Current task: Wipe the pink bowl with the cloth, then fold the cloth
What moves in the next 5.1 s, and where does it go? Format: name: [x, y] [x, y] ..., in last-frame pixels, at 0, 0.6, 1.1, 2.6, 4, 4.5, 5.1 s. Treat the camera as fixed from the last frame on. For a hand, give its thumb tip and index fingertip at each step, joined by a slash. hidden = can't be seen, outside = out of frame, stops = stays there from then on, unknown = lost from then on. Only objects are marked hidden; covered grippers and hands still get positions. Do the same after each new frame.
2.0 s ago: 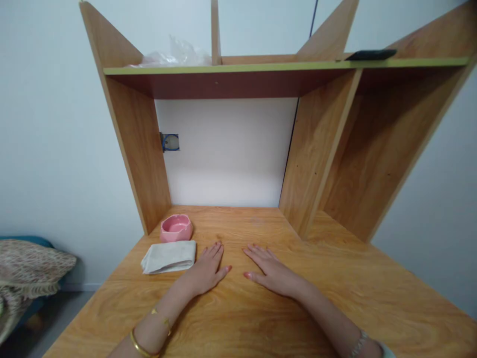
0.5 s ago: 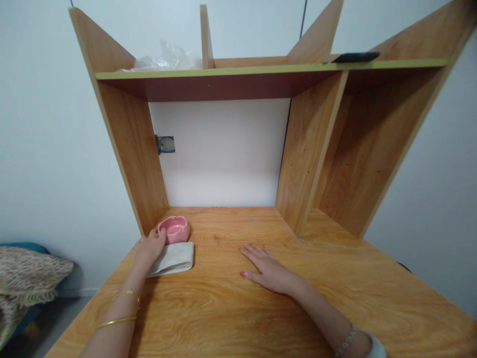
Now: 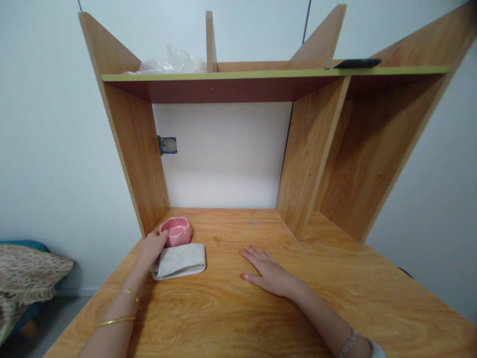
pink bowl: [176, 231] [199, 238] [220, 245] [224, 245] [230, 250] [227, 250] [231, 243]
light grey cloth: [180, 261] [198, 273] [214, 286] [242, 246] [255, 251] [252, 254] [251, 255]

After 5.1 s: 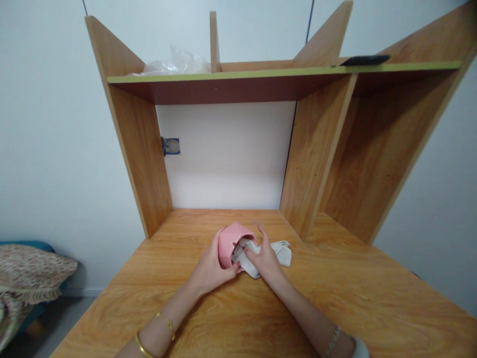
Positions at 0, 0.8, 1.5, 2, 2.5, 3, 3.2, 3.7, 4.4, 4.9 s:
pink bowl: [236, 245] [234, 253] [236, 246] [232, 255] [233, 253] [238, 239] [236, 240] [233, 255] [237, 246] [238, 244]
left hand: [239, 266]/[224, 227] [233, 260]/[224, 225] [236, 267]/[223, 226] [229, 266]/[227, 235] [229, 256]/[220, 229] [239, 262]/[227, 236] [235, 260]/[224, 231] [232, 266]/[230, 234] [234, 256]/[219, 225] [238, 264]/[224, 228]

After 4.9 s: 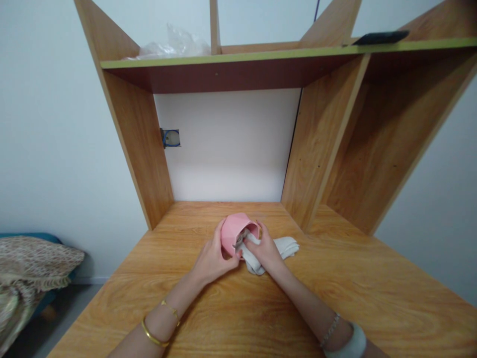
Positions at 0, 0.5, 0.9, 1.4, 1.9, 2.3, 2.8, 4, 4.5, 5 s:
pink bowl: [239, 235] [235, 244] [235, 242] [238, 229] [237, 243] [236, 244] [240, 230] [236, 240] [239, 232] [238, 240]
left hand: [239, 254]/[225, 219] [231, 253]/[229, 223] [231, 245]/[226, 218] [240, 249]/[224, 222] [233, 252]/[227, 221] [232, 250]/[226, 221] [243, 257]/[227, 224] [230, 246]/[224, 219] [245, 255]/[221, 217] [240, 261]/[230, 221]

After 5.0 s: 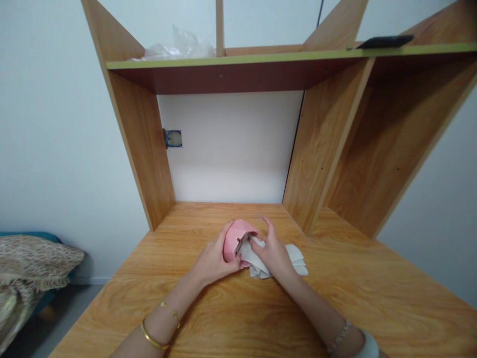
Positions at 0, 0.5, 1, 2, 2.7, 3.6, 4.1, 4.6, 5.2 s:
pink bowl: [240, 242] [227, 238] [217, 231] [234, 239] [278, 225] [286, 228] stops
light grey cloth: [265, 260] [270, 249] [274, 257] [252, 287] [252, 287] [252, 287] [252, 285] [247, 256] [248, 260]
left hand: [243, 263]/[232, 222] [225, 235]/[217, 225] [212, 227]/[212, 232] [230, 236]/[221, 225] [233, 242]/[234, 244] [243, 257]/[239, 265] [243, 259]/[241, 252] [205, 231]/[201, 216] [207, 255]/[215, 245]
right hand: [252, 239]/[262, 219] [262, 233]/[266, 220] [269, 243]/[274, 248] [244, 237]/[240, 233] [292, 225]/[286, 217] [296, 222]/[300, 217] [269, 278]/[270, 280] [282, 256]/[280, 255] [266, 263]/[269, 258]

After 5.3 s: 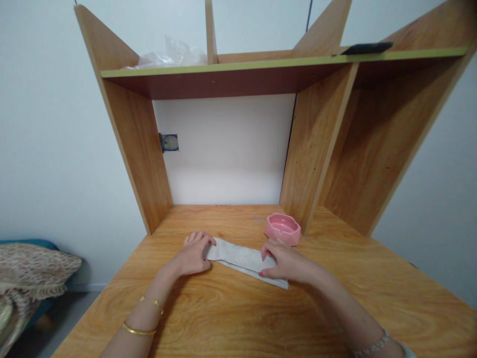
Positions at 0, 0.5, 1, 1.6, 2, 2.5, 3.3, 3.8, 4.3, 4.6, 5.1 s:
light grey cloth: [244, 261] [244, 260] [246, 262] [246, 263] [247, 263] [246, 264] [243, 260] [246, 262] [250, 263] [253, 261] [264, 262]
left hand: [205, 262]/[214, 249] [202, 257]/[211, 248] [203, 255]/[210, 252] [203, 267]/[209, 257] [208, 264]/[212, 259] [205, 269]/[213, 259] [205, 242]/[210, 242] [215, 254]/[211, 254] [230, 259]/[228, 262] [238, 267]/[245, 265] [243, 268]/[253, 267]
right hand: [264, 274]/[265, 262] [269, 273]/[265, 263] [278, 258]/[274, 258] [279, 270]/[275, 263] [284, 270]/[277, 265] [283, 269]/[277, 266] [282, 266]/[278, 260] [273, 249]/[282, 258] [291, 258]/[291, 256] [286, 249]/[290, 248] [292, 238]/[298, 240]

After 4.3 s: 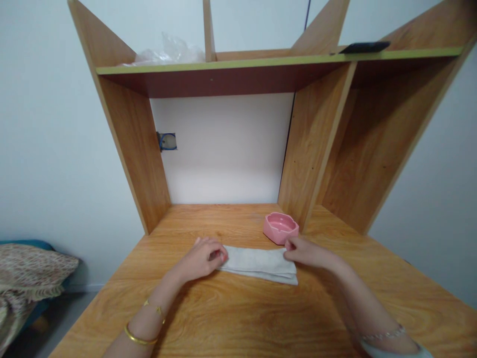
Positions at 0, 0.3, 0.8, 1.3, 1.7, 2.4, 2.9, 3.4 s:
light grey cloth: [248, 262] [251, 260] [263, 261] [260, 262] [241, 266] [242, 262] [291, 254] [290, 254]
left hand: [228, 259]/[227, 261] [236, 266]/[243, 264] [242, 267]/[251, 266] [219, 251]/[220, 254] [217, 249]/[222, 250] [220, 249]/[218, 251] [220, 245]/[218, 251] [227, 255]/[230, 252]
right hand: [289, 256]/[289, 254] [284, 247]/[288, 246] [290, 237]/[296, 239] unknown

